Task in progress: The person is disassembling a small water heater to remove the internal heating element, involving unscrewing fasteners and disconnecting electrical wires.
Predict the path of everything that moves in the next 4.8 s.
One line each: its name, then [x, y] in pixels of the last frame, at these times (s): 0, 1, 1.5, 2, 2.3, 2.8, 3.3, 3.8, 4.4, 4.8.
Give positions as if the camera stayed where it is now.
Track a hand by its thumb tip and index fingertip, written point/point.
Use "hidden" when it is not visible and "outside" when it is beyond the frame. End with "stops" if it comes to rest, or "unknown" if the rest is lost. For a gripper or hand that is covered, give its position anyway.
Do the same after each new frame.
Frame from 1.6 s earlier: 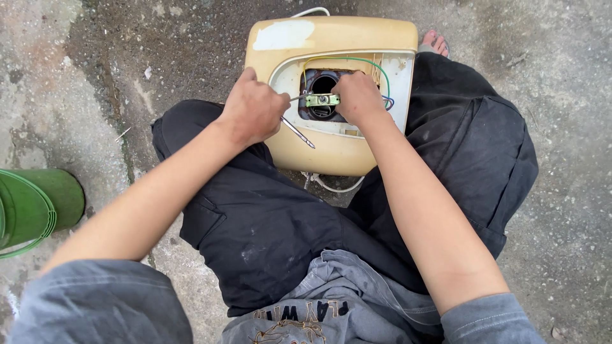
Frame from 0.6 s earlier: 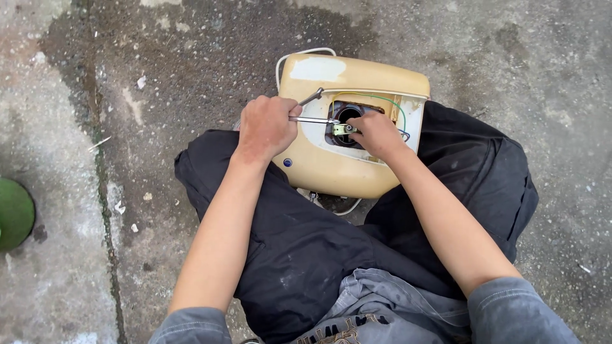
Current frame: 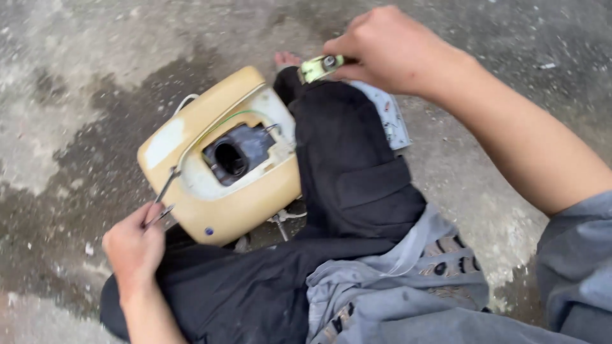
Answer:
green metal clamp bracket with bolt: [321, 67] [370, 97] hidden hidden hidden hidden hidden hidden hidden hidden
pair of steel wrenches: [161, 202] [135, 245] [164, 177] [167, 178] [174, 173] [153, 186] [83, 216] [63, 210] [64, 203] [72, 204]
left hand: [152, 217]/[150, 206] [130, 255]/[129, 252] [166, 192]/[163, 181] [178, 194]/[150, 175] [189, 189]/[156, 172] [158, 205]/[158, 203] [94, 233]/[99, 225] [80, 226]/[81, 222] [85, 218]/[84, 207] [91, 220]/[90, 210]
right hand: [345, 73]/[335, 56] [370, 103]/[374, 97] [376, 80]/[388, 73] [452, 66]/[453, 67] [331, 106]/[344, 63] [201, 160]/[206, 157] [213, 158]/[226, 154] [213, 143]/[207, 145] [220, 126]/[229, 122] [221, 115]/[237, 100]

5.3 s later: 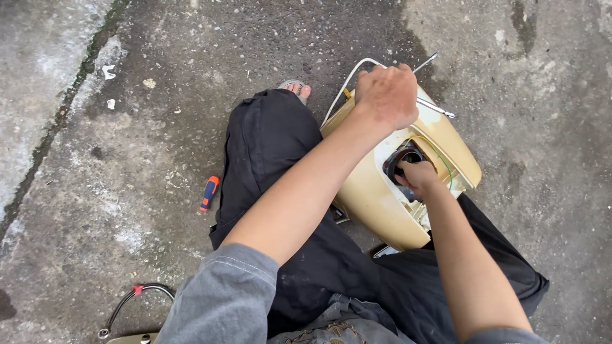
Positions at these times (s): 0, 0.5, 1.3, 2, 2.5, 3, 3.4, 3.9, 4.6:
pair of steel wrenches: [423, 88] [415, 107] [396, 135] [386, 131] [370, 99] [158, 130] [179, 166] [180, 170] hidden
left hand: [400, 96]/[396, 92] [392, 111]/[391, 104] [373, 144]/[376, 133] [366, 138]/[369, 123] [362, 110]/[341, 113] [165, 146]/[166, 151] [185, 180]/[182, 185] [176, 188]/[167, 194] [394, 152]/[401, 144]
right hand: [402, 163]/[400, 170] [417, 170]/[418, 177] [411, 174]/[410, 171] [402, 177]/[403, 166] [393, 168]/[395, 161] [409, 176]/[413, 168] [440, 195]/[447, 192] [410, 176]/[416, 166] [389, 164]/[396, 160]

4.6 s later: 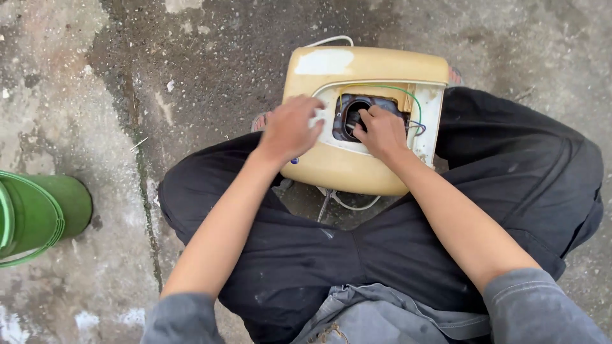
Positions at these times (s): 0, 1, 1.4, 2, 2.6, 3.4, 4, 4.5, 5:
left hand: [321, 121]/[323, 109] [355, 126]/[352, 117] [353, 128]/[349, 118] [353, 125]/[347, 113] [351, 123]/[350, 115] [350, 127]/[348, 117] [352, 137]/[351, 128] [348, 127]/[354, 119] [342, 118]/[345, 117]
right hand: [357, 124]/[362, 115] [361, 124]/[361, 114] [362, 127]/[364, 119] [363, 128]/[364, 123] [369, 115]/[365, 115] [362, 114]/[359, 120] [364, 111]/[368, 124] [366, 113]/[367, 122] [364, 123]/[363, 130]

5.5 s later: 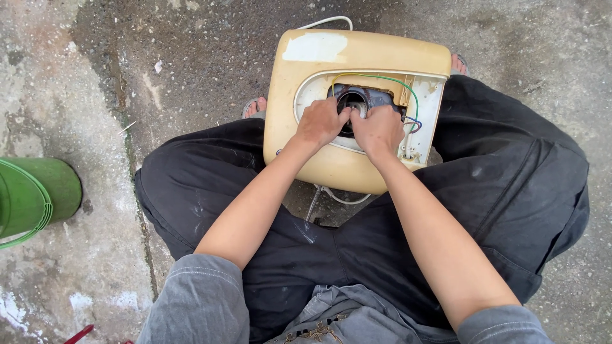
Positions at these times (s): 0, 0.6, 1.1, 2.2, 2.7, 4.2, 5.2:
metal heating element with flange: [353, 114] [352, 112] hidden hidden hidden hidden [370, 132]
left hand: [347, 108]/[335, 114] [346, 108]/[333, 116] [348, 117]/[350, 121] [269, 84]/[270, 88] [268, 77]/[268, 81] [281, 82]/[276, 88] [291, 77]/[289, 80]
right hand: [360, 112]/[366, 131] [357, 107]/[365, 126] [366, 118]/[365, 127] [366, 107]/[358, 103] [346, 119]/[339, 112] [364, 124]/[357, 121] [377, 119]/[379, 123]

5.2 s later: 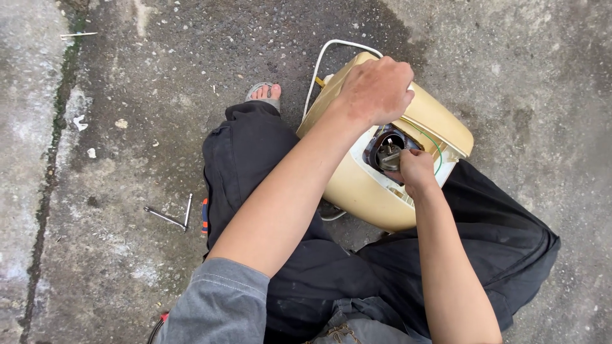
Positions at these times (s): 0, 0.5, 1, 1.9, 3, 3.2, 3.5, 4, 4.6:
metal heating element with flange: [389, 158] [386, 158] [381, 156] [371, 157] [388, 159] [385, 164] [388, 160] [377, 151] [377, 153]
left hand: [404, 90]/[394, 90] [397, 97]/[387, 94] [394, 100]/[382, 98] [398, 106]/[388, 109] [397, 110]/[387, 106] [386, 127]/[381, 131] [366, 153]/[366, 152] [374, 167]/[363, 146] [379, 164]/[364, 149]
right hand: [403, 151]/[398, 154] [399, 152]/[411, 151] [394, 155]/[404, 159] [381, 151]/[387, 156] [400, 158]/[410, 165] [399, 162]/[410, 162] [389, 157]/[408, 158] [375, 151]/[374, 159] [376, 155]/[378, 157]

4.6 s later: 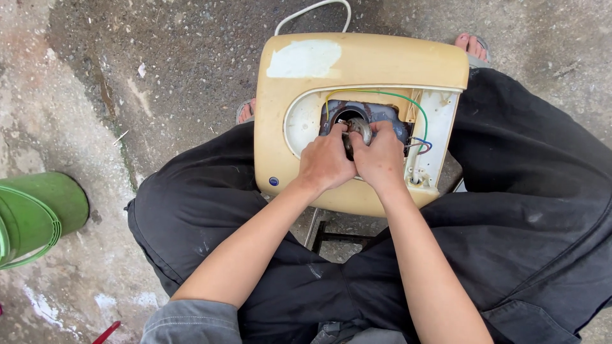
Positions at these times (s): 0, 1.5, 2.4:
metal heating element with flange: [358, 132] [353, 134] [359, 67]
left hand: [354, 150]/[344, 133] [369, 155]/[351, 106] [369, 90]/[331, 38]
right hand: [355, 135]/[370, 131] [346, 161]/[356, 149] [383, 69]/[373, 65]

